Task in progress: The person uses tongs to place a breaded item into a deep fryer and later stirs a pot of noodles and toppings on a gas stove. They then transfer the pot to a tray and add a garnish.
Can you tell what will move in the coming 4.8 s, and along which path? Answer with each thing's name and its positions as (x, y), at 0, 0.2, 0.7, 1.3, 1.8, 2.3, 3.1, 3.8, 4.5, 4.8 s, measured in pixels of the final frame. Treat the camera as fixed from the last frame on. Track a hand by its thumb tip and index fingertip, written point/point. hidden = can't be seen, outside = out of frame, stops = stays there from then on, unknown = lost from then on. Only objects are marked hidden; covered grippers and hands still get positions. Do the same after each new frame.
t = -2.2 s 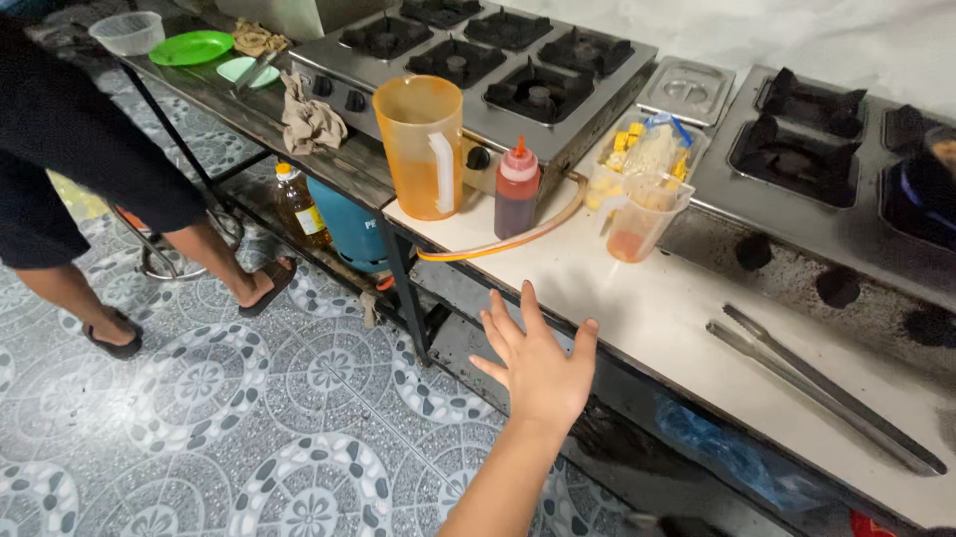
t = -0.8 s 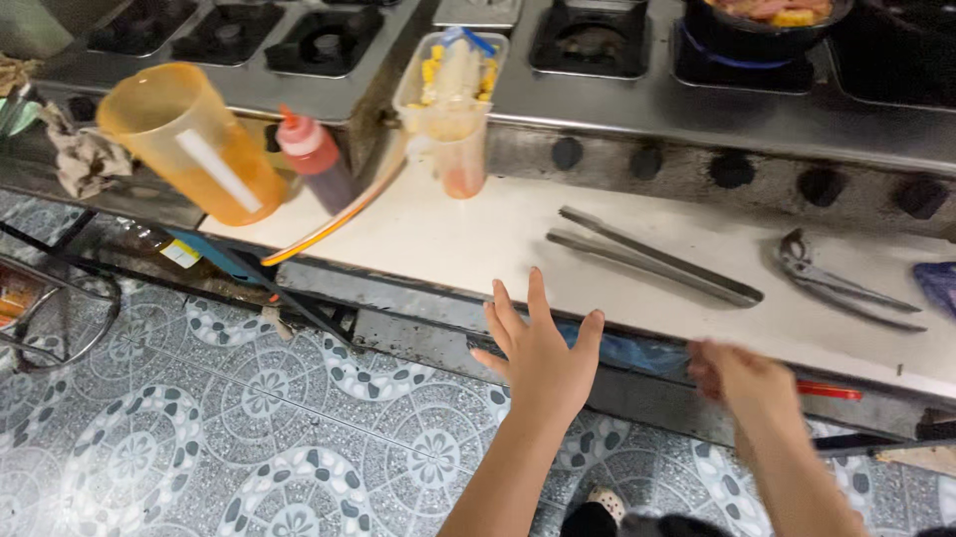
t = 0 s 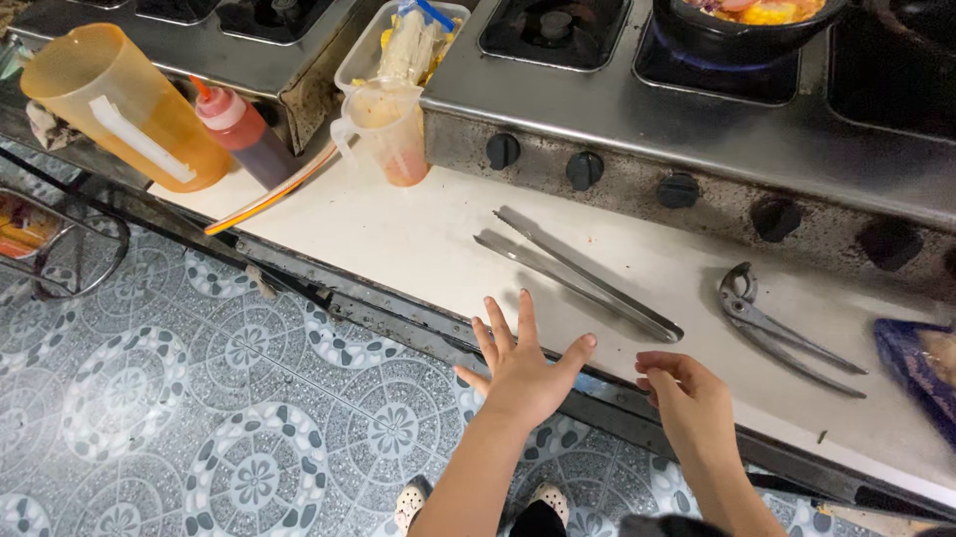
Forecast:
long steel tongs: (583, 276) (583, 276) (583, 276) (583, 276) (583, 276) (583, 276) (583, 276) (583, 276) (598, 258) (789, 26)
left hand: (597, 342)/(521, 294) (608, 338)/(532, 290) (698, 301)/(737, 289) (767, 421)/(883, 458) (562, 229)/(631, 223) (646, 279)/(649, 297) (593, 259)/(606, 272) (495, 273)/(523, 285) (474, 266)/(503, 279) (571, 260)/(587, 277)
right hand: (655, 372)/(642, 361) (665, 358)/(647, 351) (877, 287)/(773, 237) outside/(913, 336) (776, 430)/(745, 447) (863, 421)/(799, 429) (772, 369)/(752, 356) (635, 347)/(670, 306) (633, 319)/(648, 294) (800, 149)/(844, 96)

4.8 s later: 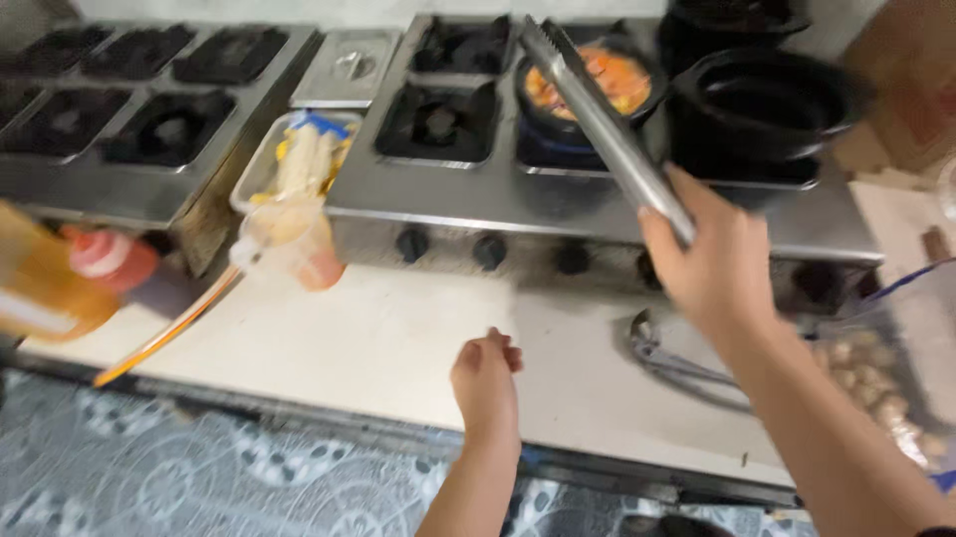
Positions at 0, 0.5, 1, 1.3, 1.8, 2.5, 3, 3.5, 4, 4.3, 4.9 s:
long steel tongs: (605, 131) (595, 79) (636, 64) (642, 92) (656, 94) (686, 108) (686, 93) (682, 120) (583, 200) (453, 343) (468, 353)
left hand: (491, 329)/(509, 342) (603, 312)/(589, 319) (593, 292)/(581, 307) (603, 291)/(590, 307) (548, 233)/(546, 241) (611, 302)/(598, 319) (605, 287)/(587, 304) (589, 296)/(578, 268) (473, 334)/(449, 329) (401, 400)/(383, 403) (490, 400)/(476, 398)
right hand: (644, 213)/(664, 169) (648, 142)/(654, 115) (698, 107)/(718, 82) (691, 135)/(711, 125) (713, 131)/(721, 115) (750, 157)/(765, 137) (735, 149)/(746, 135) (714, 178)/(727, 151) (626, 288)/(648, 245) (533, 385)/(529, 353) (667, 389)/(692, 358)

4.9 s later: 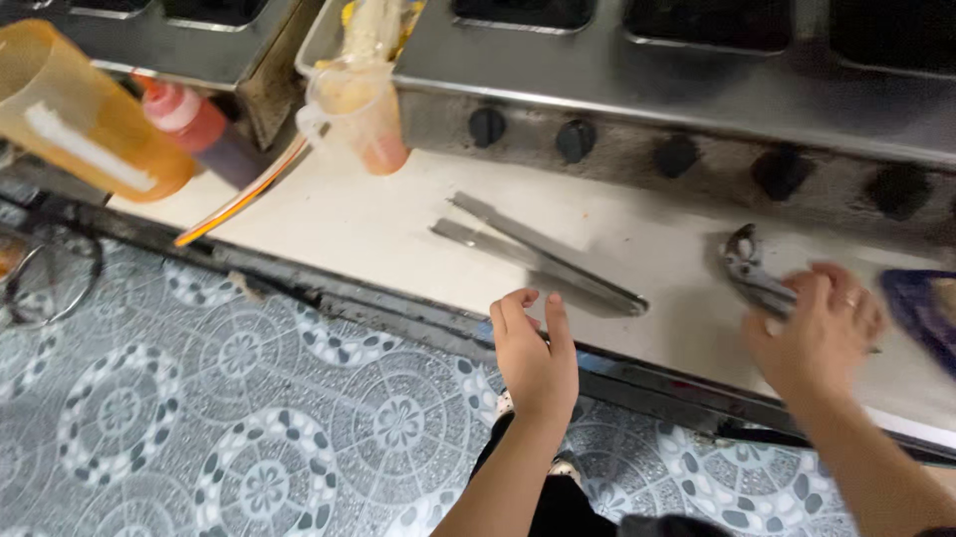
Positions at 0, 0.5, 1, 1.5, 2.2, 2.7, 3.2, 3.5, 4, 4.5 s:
metal pot gripper pliers: (765, 283) (793, 300) outside outside outside outside outside outside outside outside
black pot of noodles and toppings: outside outside outside outside outside outside outside outside outside (876, 81)
left hand: (557, 300)/(540, 298) (648, 244)/(628, 242) (841, 148)/(833, 146) outside (872, 55)/(875, 71) outside/(833, 54) outside outside outside outside
right hand: (749, 317)/(789, 286) (794, 349)/(806, 344) (950, 134)/(905, 99) outside outside/(805, 27) outside/(827, 11) outside outside/(802, 3) outside (896, 184)/(919, 212)

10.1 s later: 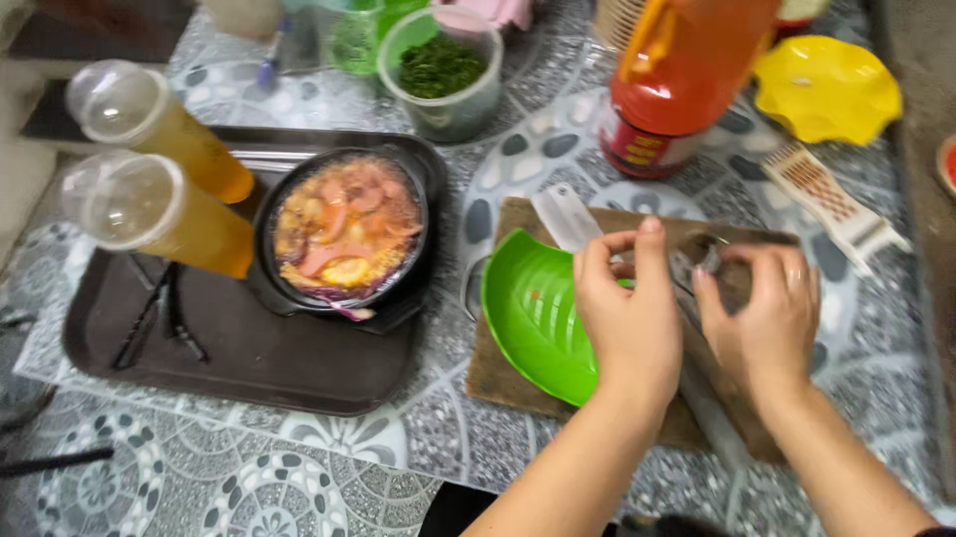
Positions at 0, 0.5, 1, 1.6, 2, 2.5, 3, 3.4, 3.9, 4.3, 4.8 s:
metal pot gripper pliers: (702, 268) hidden hidden hidden hidden hidden (598, 370) hidden hidden hidden hidden
pinch of chopped green herbs: hidden hidden hidden (434, 64) (283, 162) (254, 258) (254, 258) (254, 258) hidden hidden hidden
left hand: (654, 223)/(645, 245) (387, 96)/(393, 105) (318, 101)/(326, 107) (254, 193)/(261, 193) (222, 265)/(232, 267) (242, 310)/(249, 310) (292, 320)/(319, 307) outside outside unknown
right hand: (691, 280)/(724, 259) (434, 82)/(421, 55) (425, 80)/(420, 62) (444, 59)/(444, 41) (326, 150)/(316, 130) (276, 196)/(285, 191) (393, 249)/(394, 261) (307, 483)/(300, 469) outside unknown

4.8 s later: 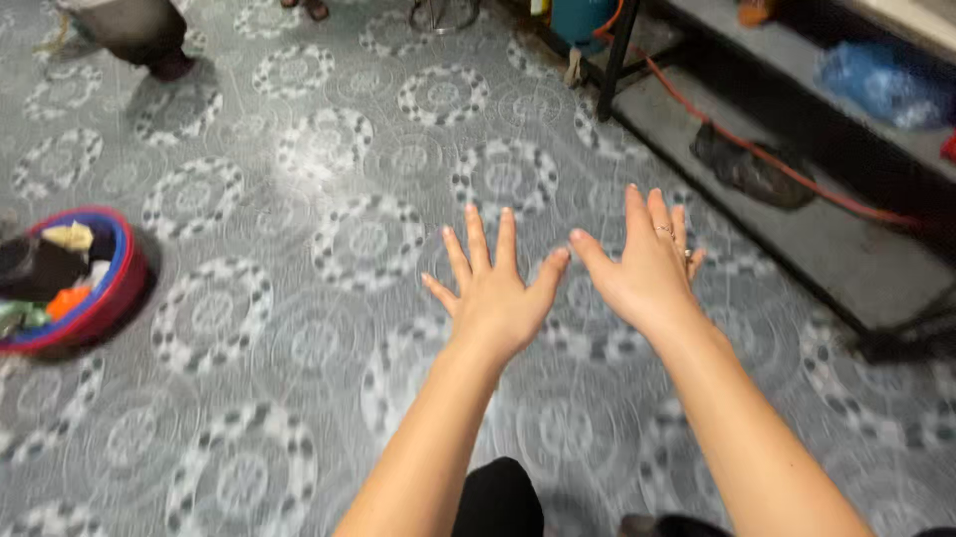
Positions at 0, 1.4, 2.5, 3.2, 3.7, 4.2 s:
left hand: (562, 259)/(502, 217) outside outside outside outside outside
right hand: (576, 241)/(637, 189) outside outside outside outside outside

